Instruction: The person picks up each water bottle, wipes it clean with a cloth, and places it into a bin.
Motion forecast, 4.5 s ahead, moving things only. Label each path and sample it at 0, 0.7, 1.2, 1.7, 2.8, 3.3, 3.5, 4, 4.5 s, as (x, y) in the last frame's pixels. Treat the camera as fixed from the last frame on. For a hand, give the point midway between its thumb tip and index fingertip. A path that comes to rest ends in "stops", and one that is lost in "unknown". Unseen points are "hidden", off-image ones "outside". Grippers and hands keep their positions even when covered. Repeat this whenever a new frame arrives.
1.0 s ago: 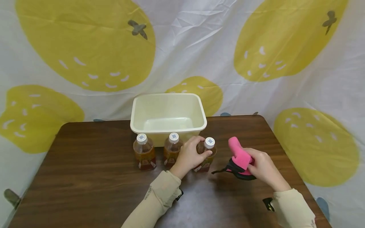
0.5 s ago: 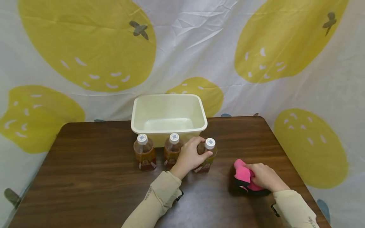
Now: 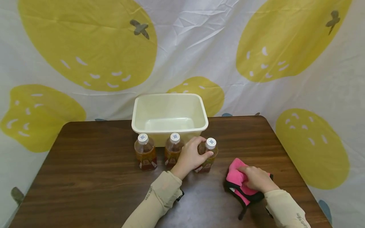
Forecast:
white-capped bottle of amber drink: (207, 157) (207, 157) (207, 157) (208, 157) (207, 157) (206, 152) (205, 149) (194, 111) hidden
left hand: (210, 145) (210, 145) (210, 145) (210, 145) (211, 145) (211, 139) (211, 136) (199, 99) unknown
right hand: (239, 174) (238, 170) (237, 158) (218, 132) (205, 128) stops

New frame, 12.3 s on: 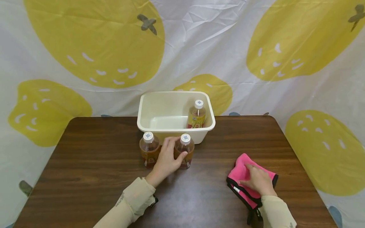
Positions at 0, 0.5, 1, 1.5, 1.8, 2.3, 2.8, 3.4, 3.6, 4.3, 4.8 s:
pink cloth with black trim: (248, 181) (245, 181) (240, 177) (217, 165) (202, 160) (198, 155) (197, 156) (197, 165) (194, 175) (196, 155) (198, 163)
right hand: (241, 170) (240, 171) (240, 166) (219, 156) (205, 152) (200, 147) (198, 147) (200, 157) (199, 162) (198, 146) (201, 156)

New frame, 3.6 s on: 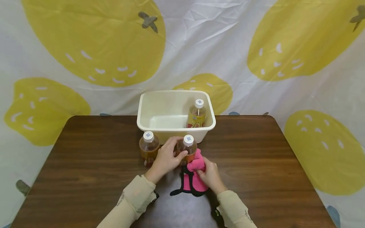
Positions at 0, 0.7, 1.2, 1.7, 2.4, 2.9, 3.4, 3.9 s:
pink cloth with black trim: (194, 175) (197, 154) (198, 163) (195, 174) (197, 157) (193, 175) (193, 176) (202, 174)
right hand: (199, 162) (198, 146) (201, 155) (199, 162) (199, 150) (198, 163) (198, 164) (205, 165)

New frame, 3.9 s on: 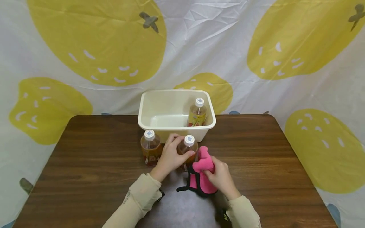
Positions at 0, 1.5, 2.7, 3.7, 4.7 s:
pink cloth with black trim: (202, 172) (199, 157) (197, 175) (200, 160) (200, 163)
right hand: (205, 163) (201, 150) (200, 164) (203, 154) (202, 155)

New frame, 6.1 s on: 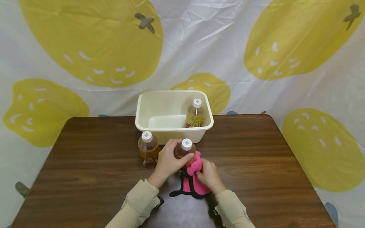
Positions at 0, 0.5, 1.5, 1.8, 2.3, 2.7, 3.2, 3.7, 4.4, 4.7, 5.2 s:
pink cloth with black trim: (193, 177) (196, 177) (198, 157) (198, 157) (199, 160) (198, 171) (199, 170) (197, 158) (196, 177) (199, 172) (197, 159)
right hand: (198, 165) (200, 166) (200, 149) (199, 149) (203, 152) (201, 161) (201, 159) (199, 150) (199, 165) (200, 161) (199, 151)

